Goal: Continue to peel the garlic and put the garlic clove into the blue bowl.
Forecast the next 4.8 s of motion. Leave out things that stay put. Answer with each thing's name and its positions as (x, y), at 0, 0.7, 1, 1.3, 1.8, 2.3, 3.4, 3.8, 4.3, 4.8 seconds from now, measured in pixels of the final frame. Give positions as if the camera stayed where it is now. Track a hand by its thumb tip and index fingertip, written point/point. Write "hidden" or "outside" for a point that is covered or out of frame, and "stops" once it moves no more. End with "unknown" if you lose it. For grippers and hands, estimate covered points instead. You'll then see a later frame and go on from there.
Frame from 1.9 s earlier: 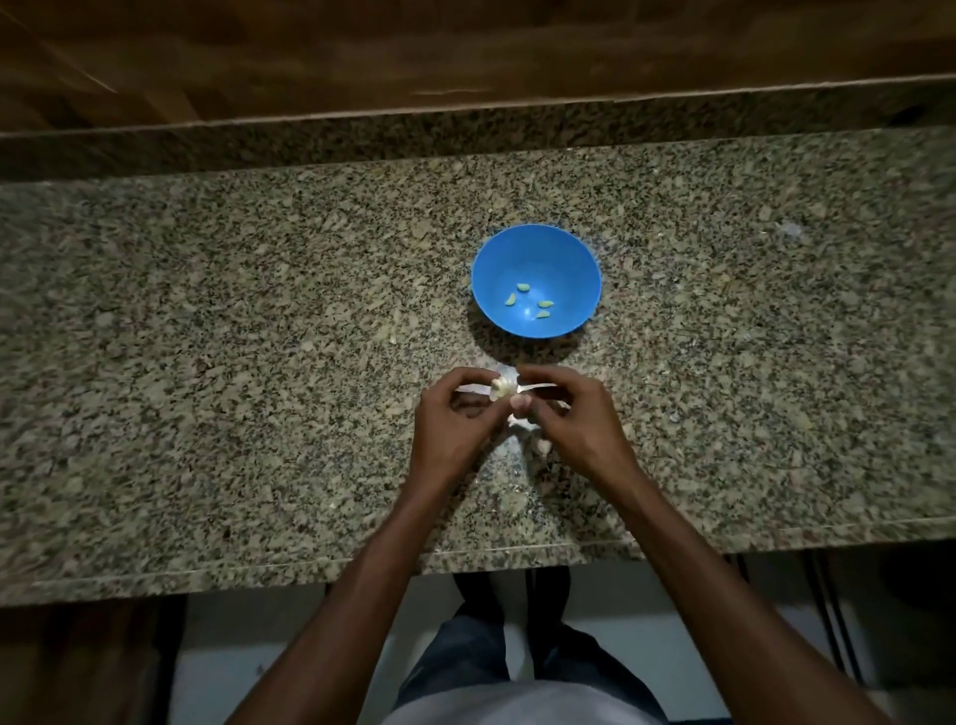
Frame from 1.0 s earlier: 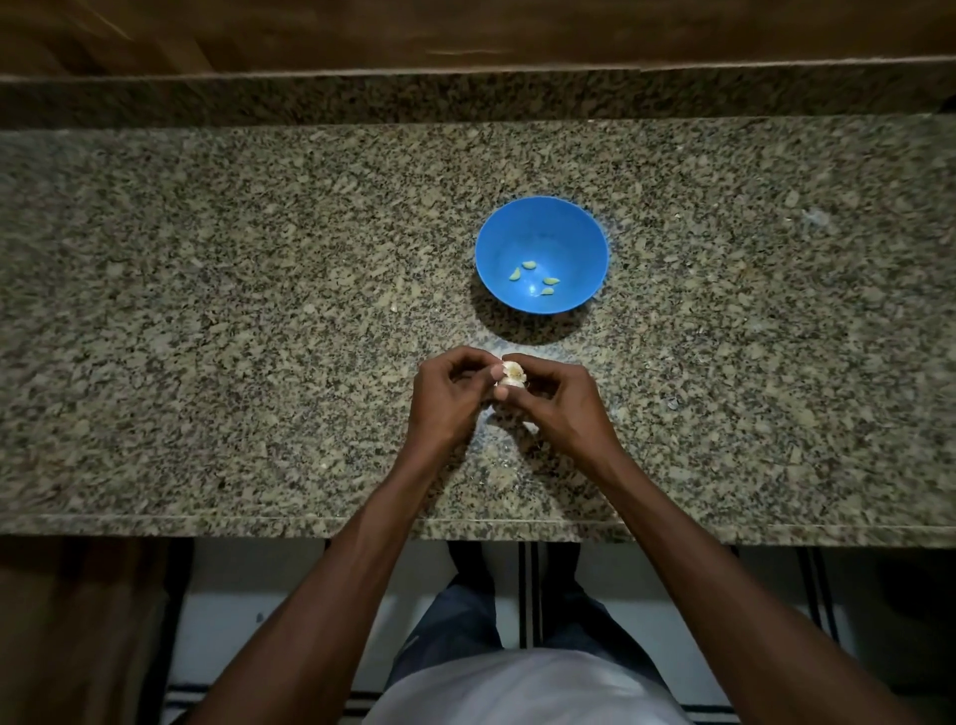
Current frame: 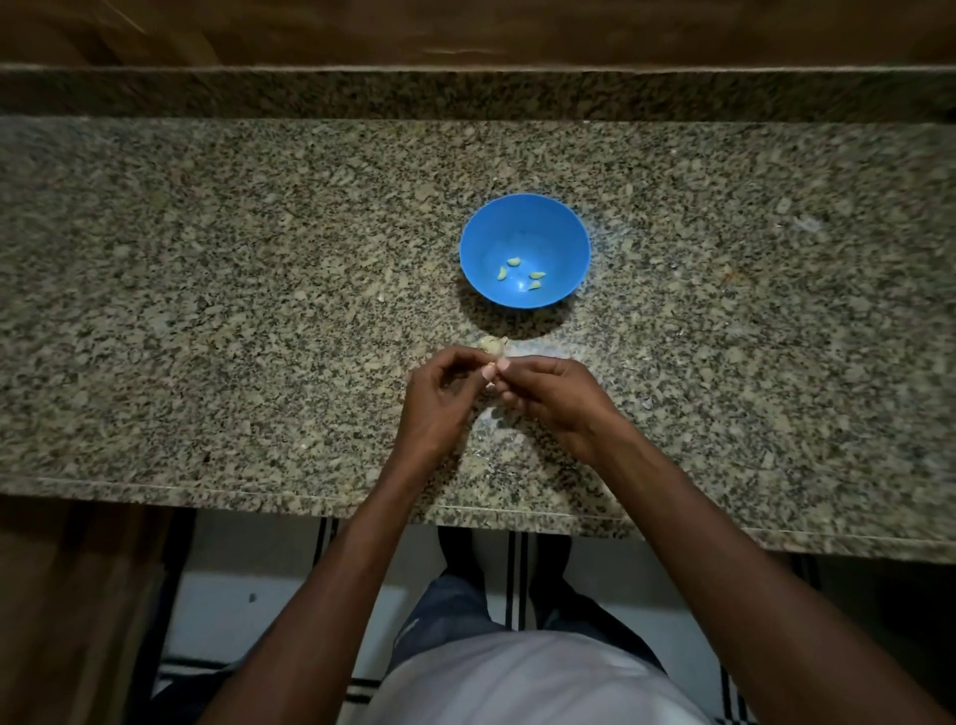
garlic clove: (494, 368) (509, 382) hidden hidden hidden (510, 387) (504, 391) (499, 393) (497, 394) (490, 398)
left hand: (491, 368)/(491, 364) (474, 386)/(461, 359) (470, 390)/(457, 363) (470, 392)/(458, 362) (472, 392)/(462, 366) (497, 385)/(504, 374) (476, 399)/(482, 380) (498, 396)/(493, 392) (490, 402)/(484, 387) (496, 404)/(484, 395)
right hand: (500, 367)/(494, 374) (527, 391)/(516, 396) (523, 383)/(522, 390) (520, 388)/(521, 389) (523, 388)/(526, 392) (517, 395)/(509, 385) (512, 395)/(512, 389) (499, 400)/(503, 390) (501, 394)/(508, 391) (493, 400)/(496, 394)

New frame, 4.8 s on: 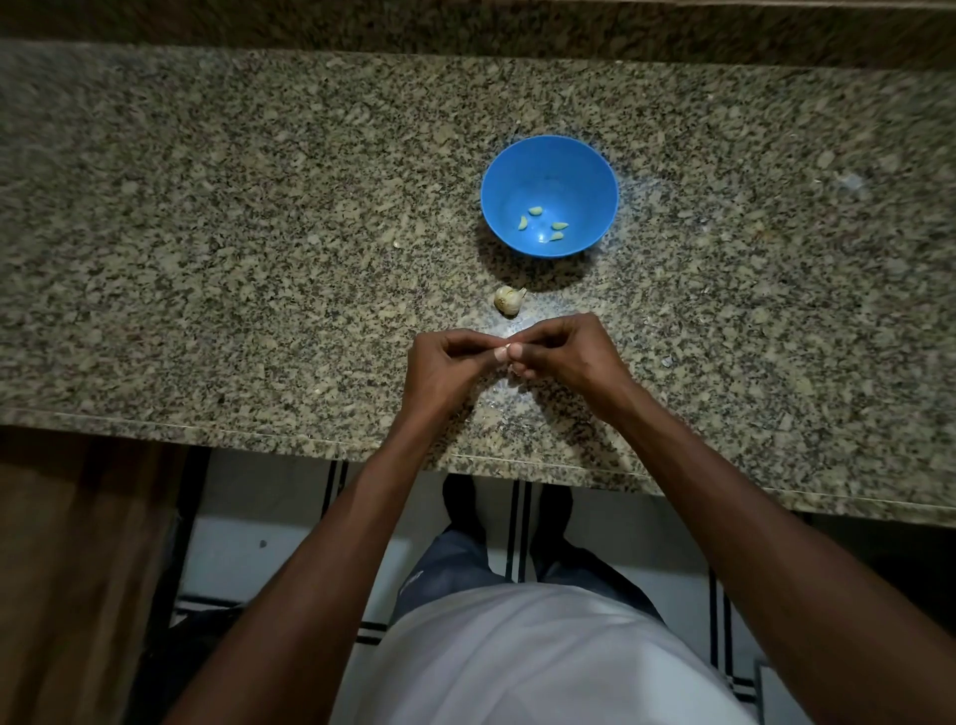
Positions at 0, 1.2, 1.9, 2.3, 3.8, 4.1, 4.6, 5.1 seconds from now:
left hand: (513, 354)/(501, 345) (501, 347)/(496, 344) (487, 348)/(484, 353) (499, 352)/(493, 353) (492, 345)/(493, 362) (497, 351)/(494, 351) (499, 341)/(499, 359) (493, 335)/(515, 368)
right hand: (510, 351)/(513, 345) (508, 350)/(511, 338) (497, 357)/(496, 337) (499, 363)/(510, 330) (516, 371)/(518, 354) (512, 358)/(511, 349) (511, 352)/(510, 351) (515, 346)/(510, 345)

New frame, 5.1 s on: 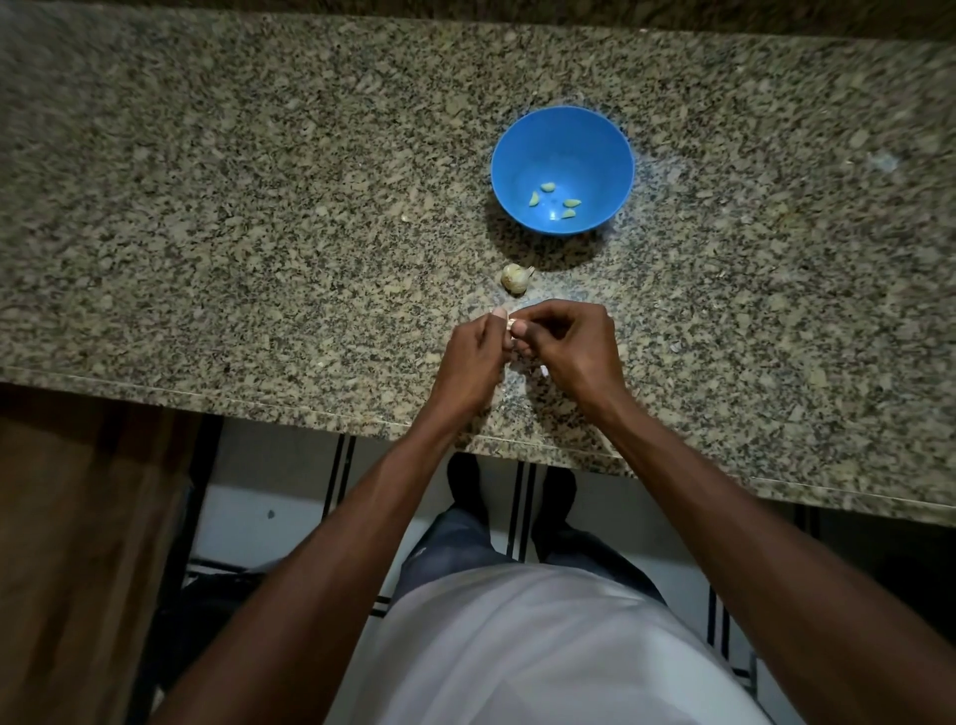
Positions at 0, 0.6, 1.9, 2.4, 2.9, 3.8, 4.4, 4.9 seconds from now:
left hand: (498, 312)/(518, 347) (501, 326)/(504, 344) (501, 328)/(505, 327) (514, 324)/(512, 321) (510, 322)/(506, 329) (499, 332)/(498, 327) (499, 332)/(490, 316) (499, 334)/(474, 306)
right hand: (520, 325)/(515, 323) (519, 331)/(516, 321) (517, 336)/(518, 327) (526, 328)/(525, 320) (519, 329)/(518, 318) (514, 340)/(515, 333) stops

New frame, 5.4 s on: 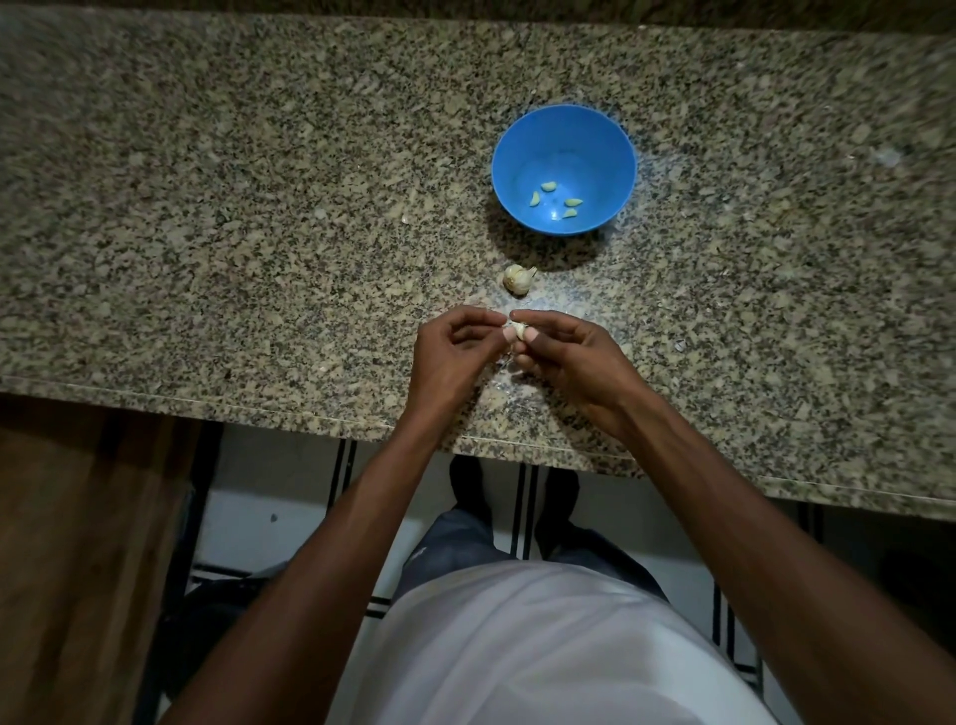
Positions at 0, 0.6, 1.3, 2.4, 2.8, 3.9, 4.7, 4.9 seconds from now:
garlic clove: (517, 329) (524, 334) (519, 331) (536, 330) (622, 287) (627, 273) stops
left hand: (511, 332)/(501, 323) (519, 341)/(518, 331) (517, 338)/(508, 334) (477, 347)/(478, 341) (472, 327)/(474, 319) (462, 346)/(483, 320) (455, 349)/(466, 316) (483, 361)/(503, 334)
right hand: (525, 338)/(515, 323) (531, 339)/(532, 331) (520, 340)/(523, 330) (540, 332)/(535, 323) (622, 291)/(619, 279) (592, 349)/(571, 333) (659, 354)/(643, 346) (565, 370)/(547, 356)

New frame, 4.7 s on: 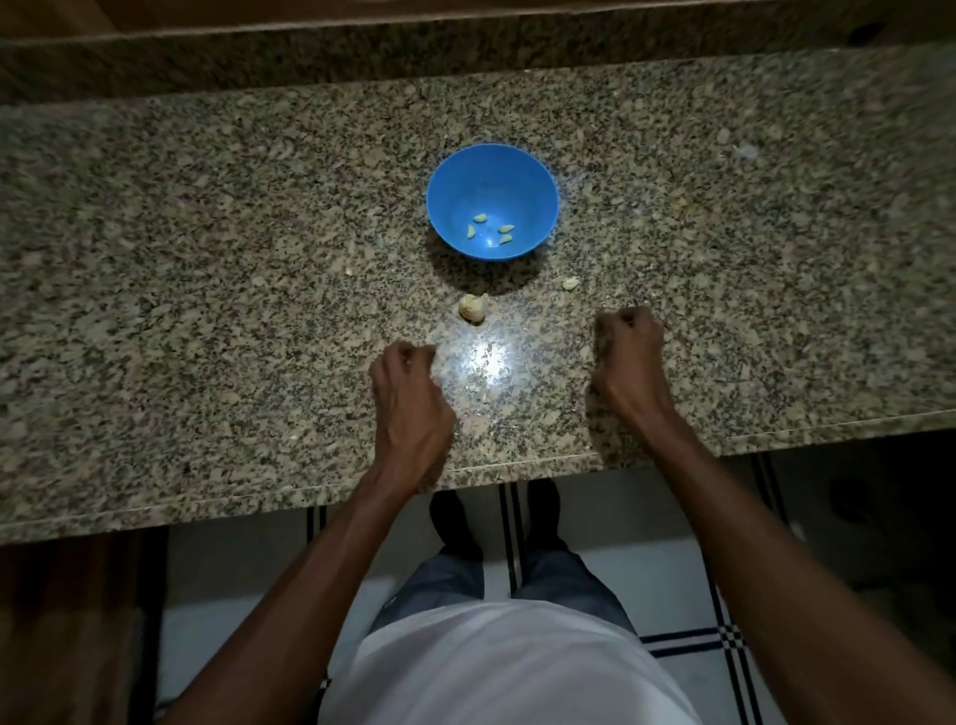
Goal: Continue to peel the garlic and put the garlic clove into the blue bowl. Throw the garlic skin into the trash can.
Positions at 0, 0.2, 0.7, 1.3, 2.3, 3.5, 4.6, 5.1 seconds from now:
bunch of garlic skins: (490, 374) (491, 376) (479, 393) (476, 427) (467, 426) outside outside outside
left hand: (428, 385)/(432, 351) (459, 391)/(472, 361) (439, 401)/(468, 374) (459, 422)/(445, 387) (451, 427)/(464, 426) outside outside outside
right hand: (616, 349)/(600, 345) (538, 383)/(518, 373) (506, 404)/(485, 386) (524, 424)/(505, 396) (487, 435)/(473, 424) outside outside outside

